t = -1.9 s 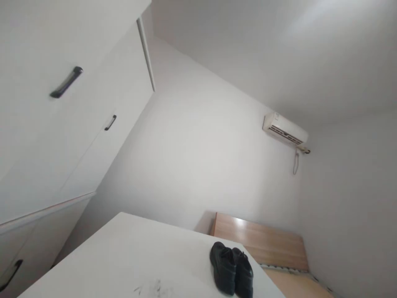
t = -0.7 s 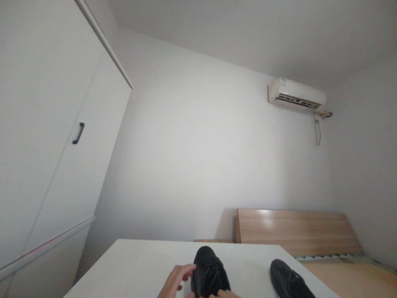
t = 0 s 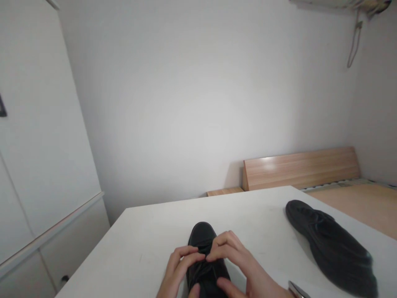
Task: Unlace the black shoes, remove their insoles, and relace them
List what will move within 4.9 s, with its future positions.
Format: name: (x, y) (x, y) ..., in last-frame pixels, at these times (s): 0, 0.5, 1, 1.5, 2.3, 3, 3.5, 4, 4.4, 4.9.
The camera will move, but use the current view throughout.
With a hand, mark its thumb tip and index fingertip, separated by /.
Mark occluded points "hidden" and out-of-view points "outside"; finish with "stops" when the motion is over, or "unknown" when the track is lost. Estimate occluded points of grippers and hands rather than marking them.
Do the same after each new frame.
black shoe: (207, 267) (210, 276) (211, 273) (203, 288) stops
black shoelace: (205, 257) (207, 258) (205, 260) (203, 262) (195, 267) (194, 269) (193, 268) (197, 265) stops
right hand: (223, 274)/(211, 266) (223, 263)/(207, 262) (234, 249)/(223, 246) (217, 249)/(220, 256) (213, 267)/(213, 266) (216, 260)/(217, 267) (218, 255)/(219, 264) (237, 230)/(228, 242) (214, 258)/(219, 262) (217, 256)/(218, 263)

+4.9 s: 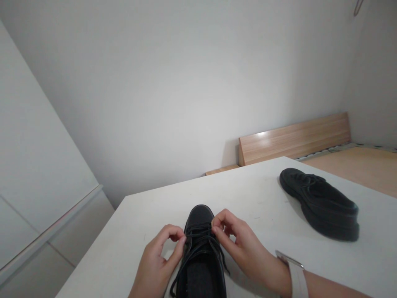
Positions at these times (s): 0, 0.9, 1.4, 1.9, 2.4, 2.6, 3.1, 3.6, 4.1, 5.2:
left hand: (184, 236)/(183, 242) (184, 234)/(180, 243) (174, 229)/(169, 226) (179, 233)/(179, 224) (157, 239)/(161, 238) (159, 229)/(166, 240) (189, 235)/(186, 241) (186, 233)/(185, 239) (184, 232)/(184, 240) (186, 238)/(186, 239)
right hand: (213, 227)/(213, 233) (215, 225)/(217, 230) (216, 220)/(220, 215) (215, 232)/(215, 217) (235, 218)/(226, 198) (229, 216)/(224, 203) (209, 228)/(215, 231) (213, 228)/(214, 227) (215, 225)/(216, 227) (210, 228)/(218, 227)

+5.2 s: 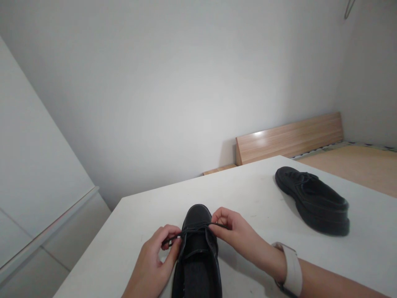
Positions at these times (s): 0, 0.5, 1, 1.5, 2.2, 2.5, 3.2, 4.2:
black shoelace: (197, 229) (194, 226) (197, 223) (197, 223) (197, 226) (198, 225) (199, 224) (249, 279)
left hand: (183, 237)/(183, 239) (166, 225)/(161, 221) (181, 229)/(178, 239) (146, 229)/(165, 253) (186, 230)/(190, 228) (179, 231)/(185, 228) (179, 236)/(179, 233) (127, 228)/(141, 231)
right hand: (207, 226)/(214, 225) (213, 210)/(217, 221) (208, 215)/(218, 227) (238, 195)/(232, 228) (210, 220)/(206, 223) (213, 218)/(208, 222) (215, 229)/(214, 229) (272, 195)/(276, 193)

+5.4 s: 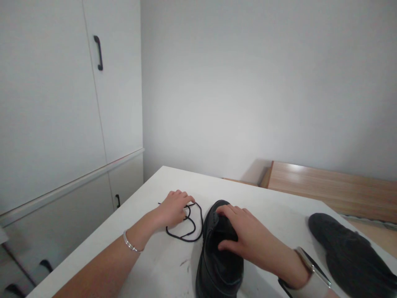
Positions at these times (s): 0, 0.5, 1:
black shoelace: (189, 227) (175, 214) (175, 214)
left hand: (182, 211)/(195, 204) (204, 208)/(217, 201) (225, 238)/(225, 235)
right hand: (223, 240)/(216, 217) (224, 204)/(221, 208) (224, 208)/(222, 208)

